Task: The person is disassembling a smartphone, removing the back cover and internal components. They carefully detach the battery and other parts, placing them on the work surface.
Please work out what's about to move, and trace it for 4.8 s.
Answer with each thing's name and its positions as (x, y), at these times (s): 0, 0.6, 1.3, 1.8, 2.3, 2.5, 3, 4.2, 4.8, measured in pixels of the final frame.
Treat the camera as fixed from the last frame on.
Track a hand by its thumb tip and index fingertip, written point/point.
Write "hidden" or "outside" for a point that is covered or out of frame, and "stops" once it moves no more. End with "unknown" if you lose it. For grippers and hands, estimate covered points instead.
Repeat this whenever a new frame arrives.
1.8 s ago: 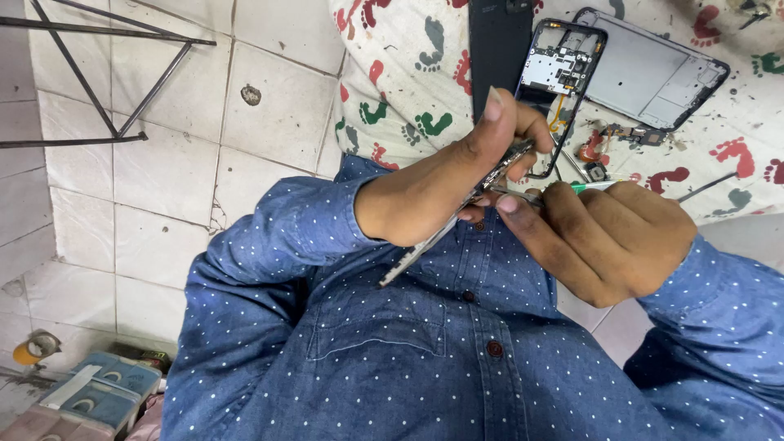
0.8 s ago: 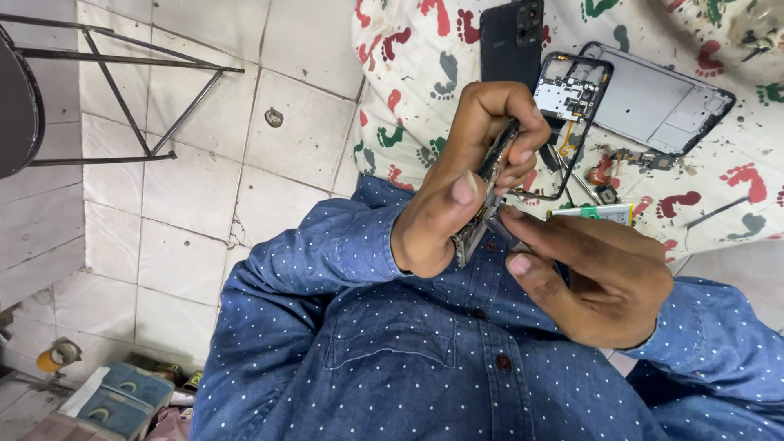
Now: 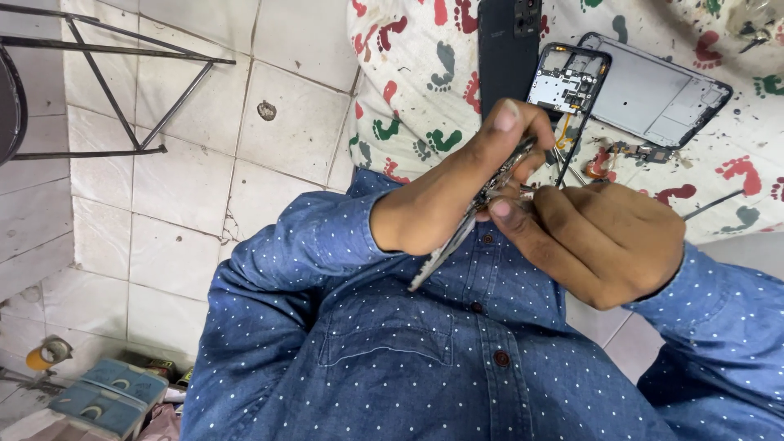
smartphone chassis with screen: (475, 211) (493, 178) (490, 175) (487, 174) (462, 181) (445, 215) (455, 225) (469, 172) (468, 173)
metal prying tool: (519, 195) (520, 213) (492, 240) (492, 236) (487, 238) (477, 246) (473, 245) (488, 209) (484, 216)
phone motherboard: (500, 179) hidden hidden hidden hidden hidden hidden (467, 178) (471, 175)
left hand: (499, 112)/(549, 149) (513, 177)/(538, 135) (485, 200)/(519, 156) (475, 197)/(518, 155) (443, 220)/(503, 155) (427, 260)/(491, 176) (393, 259)/(504, 182) (403, 94)/(498, 150) (395, 146)/(505, 148)
right hand: (525, 217)/(502, 196) (532, 232)/(538, 193) (508, 263)/(495, 219) (507, 266)/(494, 221) (507, 268)/(483, 215) (505, 276)/(471, 222) (496, 280)/(482, 241) (515, 232)/(495, 193) (512, 246)/(485, 195)

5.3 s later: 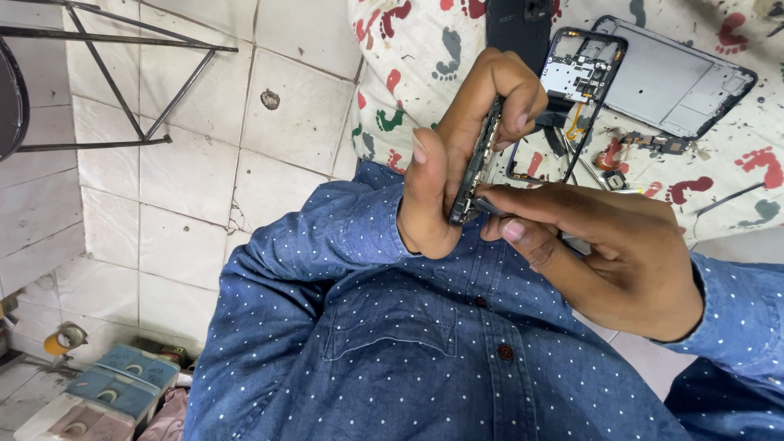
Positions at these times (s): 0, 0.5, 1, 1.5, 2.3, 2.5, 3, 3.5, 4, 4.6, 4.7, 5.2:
smartphone chassis with screen: (478, 163) (484, 197) (488, 181) (474, 174) (478, 177) (480, 176) (492, 175) (471, 228) (520, 176) (513, 205) (515, 207) (514, 199)
metal prying tool: (490, 207) (490, 211) (491, 215) (491, 218) (489, 220) (490, 218) (491, 216) (704, 233) (548, 210) (519, 239) stops
phone motherboard: (481, 165) (502, 174) (498, 161) (478, 172) (482, 174) (483, 175) (503, 189) (516, 198) hidden hidden hidden hidden
left hand: (407, 137)/(515, 137) (475, 81)/(532, 166) (468, 54)/(533, 154) (400, 145)/(514, 143) (395, 156)/(516, 140) (397, 150)/(517, 144) (418, 139)/(533, 149) (552, 89)/(573, 170) (462, 115)/(555, 164) (438, 220)/(550, 168) (437, 232)/(549, 169) (428, 200)/(548, 168)
right hand: (511, 237)/(495, 193) (528, 206)/(525, 188) (577, 249)/(541, 197) (521, 245)/(494, 197) (521, 246)/(499, 204) (525, 245)/(500, 204) (515, 249)/(509, 221) (547, 243)/(553, 209) (578, 236)/(560, 197) (548, 264)/(527, 215) (546, 263)/(529, 217) (542, 260)/(527, 215)

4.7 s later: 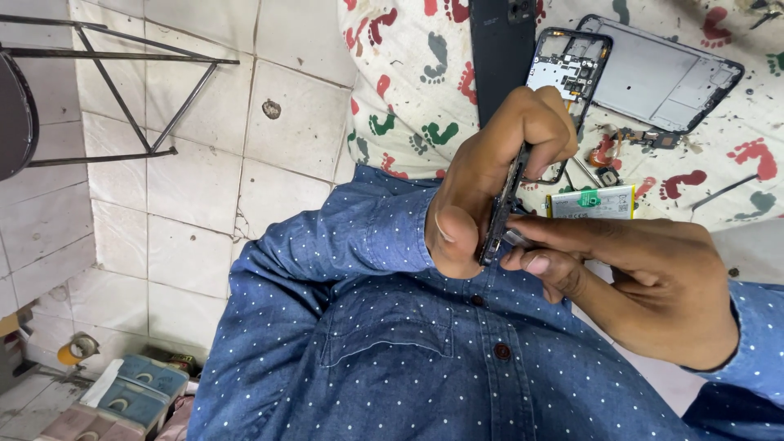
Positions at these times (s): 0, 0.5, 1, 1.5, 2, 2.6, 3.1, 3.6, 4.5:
smartphone chassis with screen: (505, 206) (504, 198) (507, 199) (540, 188) (521, 159) (516, 148) (510, 148) (459, 142) (490, 210)
metal prying tool: (516, 239) (514, 237) (514, 236) (537, 213) (544, 186) (580, 211) (594, 190) (588, 125) (644, 193)
phone motherboard: hidden hidden hidden hidden (530, 141) hidden hidden (453, 121) (499, 159)
left hand: (426, 232)/(540, 169) (417, 201)/(540, 168) (426, 200)/(538, 170) (488, 139)/(562, 188) (481, 43)/(549, 143) (434, 98)/(542, 132) (448, 111)/(541, 122) (368, 50)/(469, 99) (458, 60)/(542, 156)
right hand: (543, 262)/(525, 217) (539, 260)/(522, 215) (548, 254)/(526, 216) (554, 237)/(546, 212) (576, 206)/(565, 170) (531, 220)/(533, 183) (514, 198)/(522, 179) (558, 146)/(567, 133) (640, 204)/(652, 183)

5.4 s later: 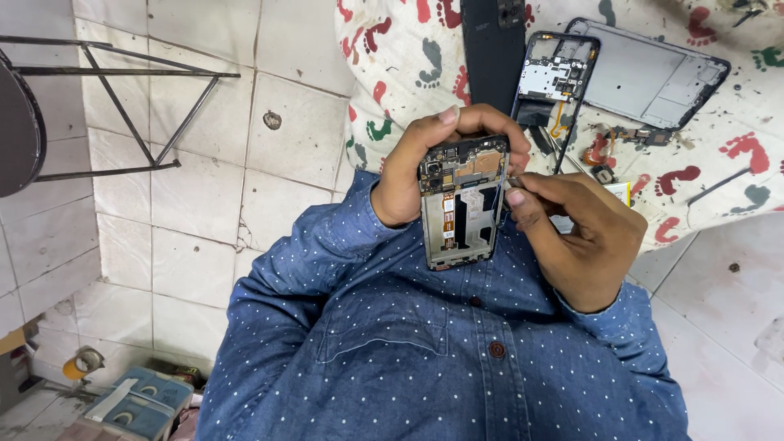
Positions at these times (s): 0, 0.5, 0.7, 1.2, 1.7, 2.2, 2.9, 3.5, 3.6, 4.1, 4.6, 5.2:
smartphone chassis with screen: (463, 203) (472, 209) (473, 207) (475, 208) (479, 211) (479, 215) (477, 214) (469, 200) (467, 197) (461, 189) (485, 193) (482, 176)
metal prying tool: (514, 183) (515, 172) (520, 176) (515, 172) (516, 178) (529, 183) (535, 185) (573, 255) (601, 272) (614, 195) (553, 225) (510, 221)
phone motherboard: (464, 167) (474, 182) (475, 182) (480, 187) (484, 194) (485, 198) (486, 205) (505, 279) (543, 311) (563, 194) (571, 180) (571, 180)
left hand: (448, 108)/(516, 150) (457, 147)/(510, 157) (456, 154)/(509, 154) (456, 161)/(512, 151) (460, 172)/(516, 158) (457, 159)/(522, 169) (456, 146)/(516, 162) (447, 115)/(511, 142) (443, 106)/(513, 132) (438, 99)/(493, 118) (467, 133)/(486, 119) (473, 172)/(464, 115)
right hand: (517, 196)/(527, 176) (520, 182)/(532, 168) (522, 186)/(538, 172) (517, 182)/(533, 174) (519, 191)/(530, 179) (533, 195)/(538, 182) (541, 206)/(543, 191) (526, 272)/(529, 252) (569, 299)/(554, 275) (581, 202)/(599, 192) (573, 231)/(572, 227) (515, 232)/(523, 213)

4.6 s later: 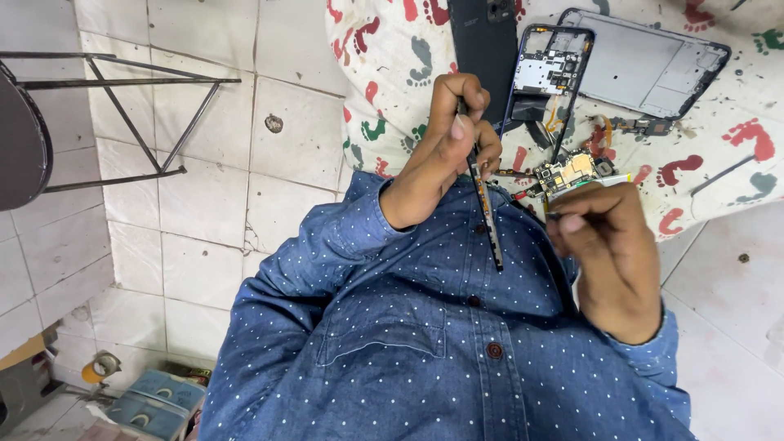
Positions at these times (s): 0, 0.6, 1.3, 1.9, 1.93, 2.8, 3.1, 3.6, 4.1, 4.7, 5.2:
smartphone chassis with screen: (480, 186) (473, 170) (473, 179) (481, 182) (482, 182) (480, 175) (480, 178) (477, 177) (483, 185) (483, 166) (493, 170)
metal prying tool: (552, 217) (506, 214) (507, 225) (521, 225) (522, 225) (521, 217) (520, 215) (518, 213) (522, 225) (518, 215) (510, 220)
left hand: (458, 126)/(479, 110) (461, 166)/(454, 107) (465, 228)/(456, 124) (453, 225)/(459, 122) (453, 225)/(458, 122) (457, 227)/(440, 125) (463, 240)/(428, 134) (475, 246)/(434, 140) (477, 236)/(452, 136) (500, 205)/(470, 125) (508, 172)/(485, 126)
right hand: (573, 222)/(572, 218) (512, 225)/(520, 206) (513, 238)/(523, 223) (523, 231)/(539, 219) (523, 231)/(539, 218) (520, 225)/(536, 226) (522, 226)/(534, 224) (519, 216)/(535, 216) (526, 233)/(539, 224) (533, 229)/(542, 215) (519, 231)/(524, 218)

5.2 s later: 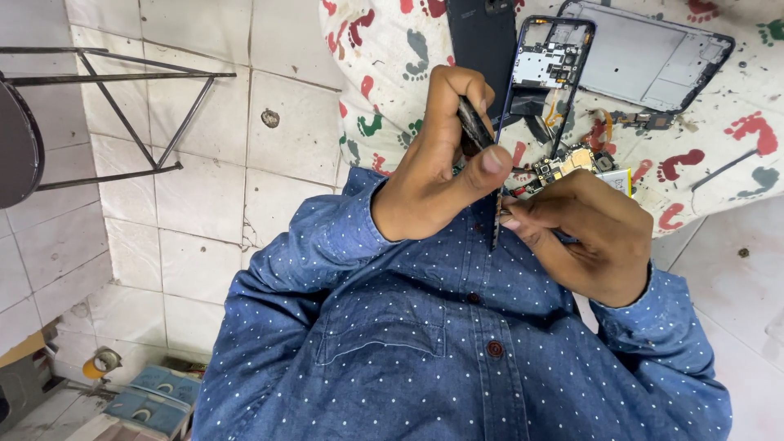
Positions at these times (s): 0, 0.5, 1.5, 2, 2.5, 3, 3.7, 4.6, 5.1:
smartphone chassis with screen: (485, 159) (480, 178) (483, 178) (473, 183) (468, 178) stops
left hand: (500, 161)/(477, 114) (493, 119)/(478, 109) (506, 153)/(485, 106) (459, 169)/(458, 119) (451, 223)/(446, 121) (457, 240)/(421, 142) (459, 222)/(440, 131) (475, 207)/(458, 126) (463, 209)/(445, 127)
right hand: (515, 223)/(519, 209) (505, 212)/(508, 200) (507, 221)/(519, 213) (523, 221)/(537, 203) (499, 229)/(520, 213) (506, 219)/(512, 219) (489, 218)/(511, 211) (504, 230)/(512, 212) (501, 227)/(517, 217)

